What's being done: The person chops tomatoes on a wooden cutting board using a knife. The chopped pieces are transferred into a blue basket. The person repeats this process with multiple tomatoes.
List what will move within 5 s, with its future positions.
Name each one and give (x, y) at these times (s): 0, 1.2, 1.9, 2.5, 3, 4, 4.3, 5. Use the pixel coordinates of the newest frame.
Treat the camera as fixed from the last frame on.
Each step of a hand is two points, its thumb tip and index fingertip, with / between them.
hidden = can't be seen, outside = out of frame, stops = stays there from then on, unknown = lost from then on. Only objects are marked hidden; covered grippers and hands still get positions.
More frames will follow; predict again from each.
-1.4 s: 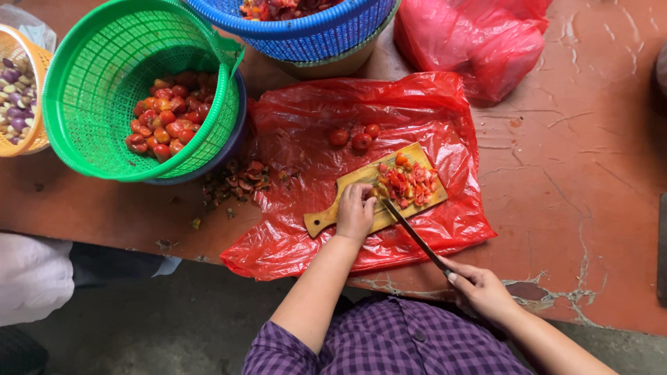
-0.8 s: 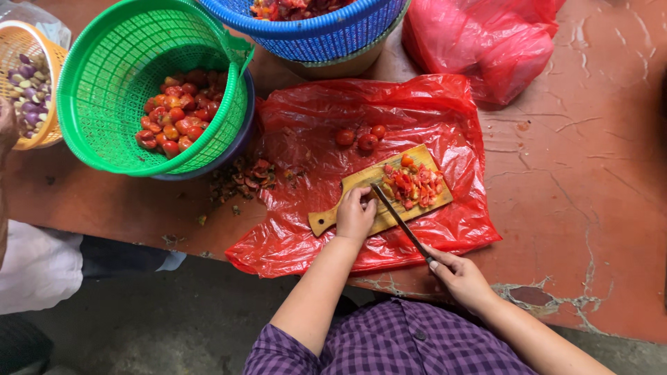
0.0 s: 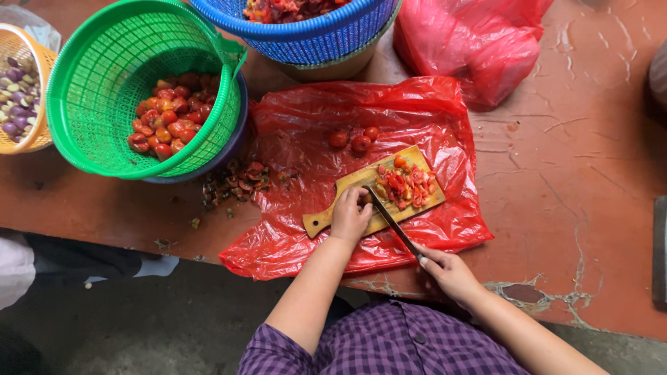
long kitchen knife: (407, 242) (404, 240) (402, 235) (416, 248) (399, 231) (396, 230) (404, 243) (412, 237)
left hand: (371, 203)/(364, 191) (365, 198)/(360, 191) (366, 200)/(361, 196) (367, 199)/(363, 194) (364, 199)/(361, 196) (363, 201)/(360, 200) (362, 198)/(358, 196) (382, 133)/(369, 124)
right hand: (423, 261)/(414, 243) (419, 261)/(409, 240) (418, 257)/(408, 237) (434, 272)/(423, 253) (416, 253)/(406, 235) (412, 249)/(402, 231) (420, 263)/(408, 244) (423, 252)/(416, 235)

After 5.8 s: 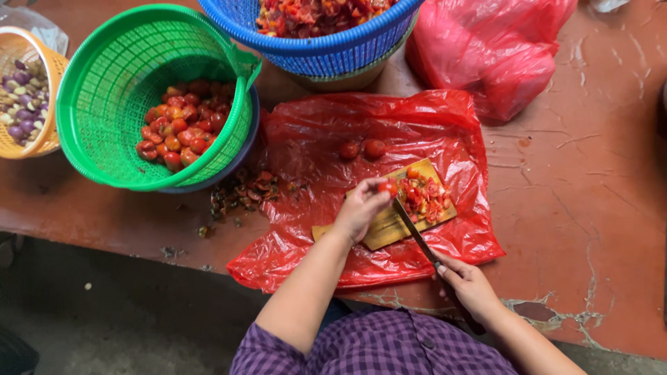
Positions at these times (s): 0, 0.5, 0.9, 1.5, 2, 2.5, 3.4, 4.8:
long kitchen knife: (430, 257) (420, 255) (395, 228) (417, 254) (409, 249) (413, 257) (407, 252) (405, 245)
small red tomato: (388, 189) (373, 208) stops
left hand: (389, 195)/(387, 183) (377, 214)/(371, 203) (378, 214)/(371, 206) (376, 216)/(369, 209) (373, 212)/(364, 208) (371, 216)/(364, 209) (370, 215)/(366, 209) (371, 212)/(370, 208)
right hand: (439, 271)/(431, 251) (435, 280)/(427, 259) (405, 243)/(397, 224) (434, 282)/(425, 260) (425, 272)/(416, 252) (433, 284)/(421, 263) (422, 275)/(413, 256) (421, 266)/(411, 247)

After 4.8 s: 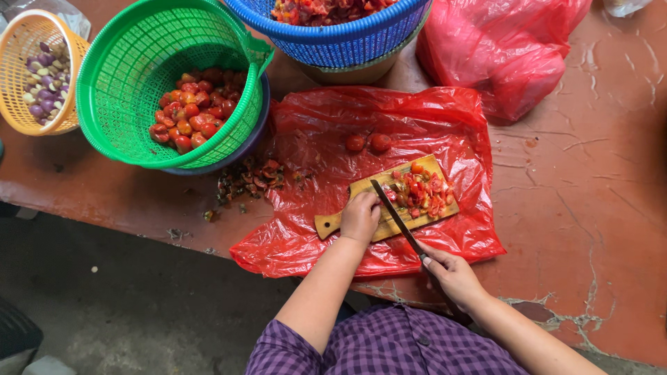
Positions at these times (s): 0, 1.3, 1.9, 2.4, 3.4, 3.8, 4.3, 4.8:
long kitchen knife: (411, 239) (400, 230) (416, 246) (394, 224) (424, 251) stops
round red tomato: (355, 143) (355, 143) (355, 143) (355, 143) (360, 142) (372, 190) (372, 211) (364, 206)
left hand: (377, 205)/(377, 201) (377, 203)/(373, 199) (373, 203)/(370, 198) (371, 203)/(370, 199) (365, 151)/(360, 134) (376, 196)/(369, 185) (375, 198)/(361, 192) (368, 211)/(364, 200)
right hand: (425, 260)/(416, 241) (413, 249)/(405, 231) (434, 272)/(424, 251) (410, 244)/(401, 229) (444, 268)/(430, 254) (442, 264)/(432, 247) (437, 265)/(426, 248) (443, 272)/(429, 255)

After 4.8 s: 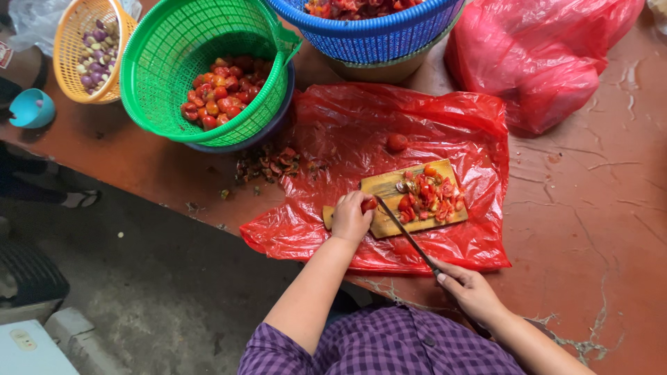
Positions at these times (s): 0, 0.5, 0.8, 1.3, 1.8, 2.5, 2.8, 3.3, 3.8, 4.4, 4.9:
long kitchen knife: (421, 253) (414, 254) (415, 250) (418, 251) (420, 256) (418, 259) (416, 260) (400, 231) (409, 242) (397, 237) (411, 252)
round red tomato: (368, 204) (370, 207) (350, 200) (354, 187) (330, 183) (380, 205) stops
left hand: (372, 210)/(369, 198) (376, 211)/(371, 201) (357, 201)/(350, 192) (366, 190)/(362, 185) (344, 189)/(338, 174) (385, 212)/(381, 199) (385, 211)/(381, 198) (386, 214)/(381, 204) (385, 214)/(380, 204) (383, 214)/(379, 203) (382, 211)/(377, 199)
right hand: (440, 279)/(428, 260) (425, 269)/(416, 254) (424, 268)/(418, 250) (426, 275)/(425, 258) (429, 284)/(427, 266) (428, 289)/(426, 268) (426, 292)/(423, 271) (403, 250)/(403, 233) (416, 271)/(414, 252) (403, 260)/(401, 239) (418, 281)/(417, 259)

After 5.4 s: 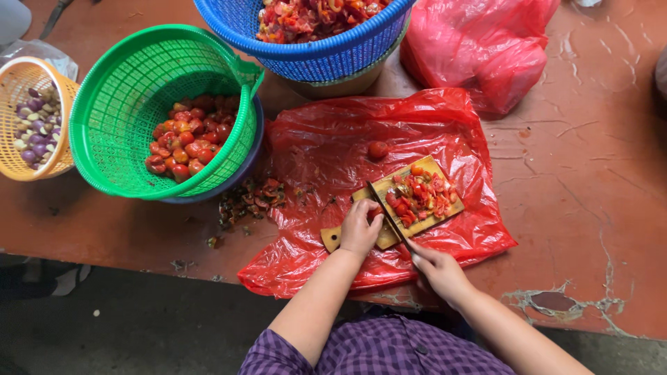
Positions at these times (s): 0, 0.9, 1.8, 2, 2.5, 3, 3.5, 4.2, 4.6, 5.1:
long kitchen knife: (402, 239) (411, 248) (414, 242) (419, 246) (421, 257) (403, 235) (424, 261) (406, 243) (420, 261) (418, 255)
right hand: (415, 259)/(407, 242) (427, 272)/(418, 252) (427, 263)/(420, 245) (434, 271)/(427, 253) (439, 285)/(430, 264) (415, 252)/(405, 234) (440, 284)/(429, 266) (421, 267)/(412, 247) (433, 283)/(422, 264) (433, 279)/(424, 259)

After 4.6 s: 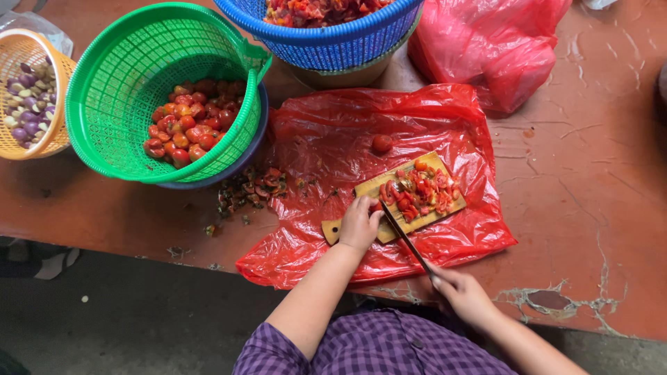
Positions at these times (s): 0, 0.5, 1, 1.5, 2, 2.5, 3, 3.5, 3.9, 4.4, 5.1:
long kitchen knife: (420, 258) (419, 251) (405, 239) (423, 260) (412, 240) (413, 237) (414, 248) (422, 256) (421, 255) (411, 242) (415, 246)
right hand: (433, 280)/(423, 261) (433, 276)/(425, 256) (420, 263)/(411, 243) (436, 278)/(426, 260) (424, 262)/(417, 243) (426, 261)/(419, 242) (428, 274)/(420, 253) (436, 276)/(430, 257) (435, 277)/(426, 256) (426, 263)/(416, 243) (431, 270)/(420, 251)

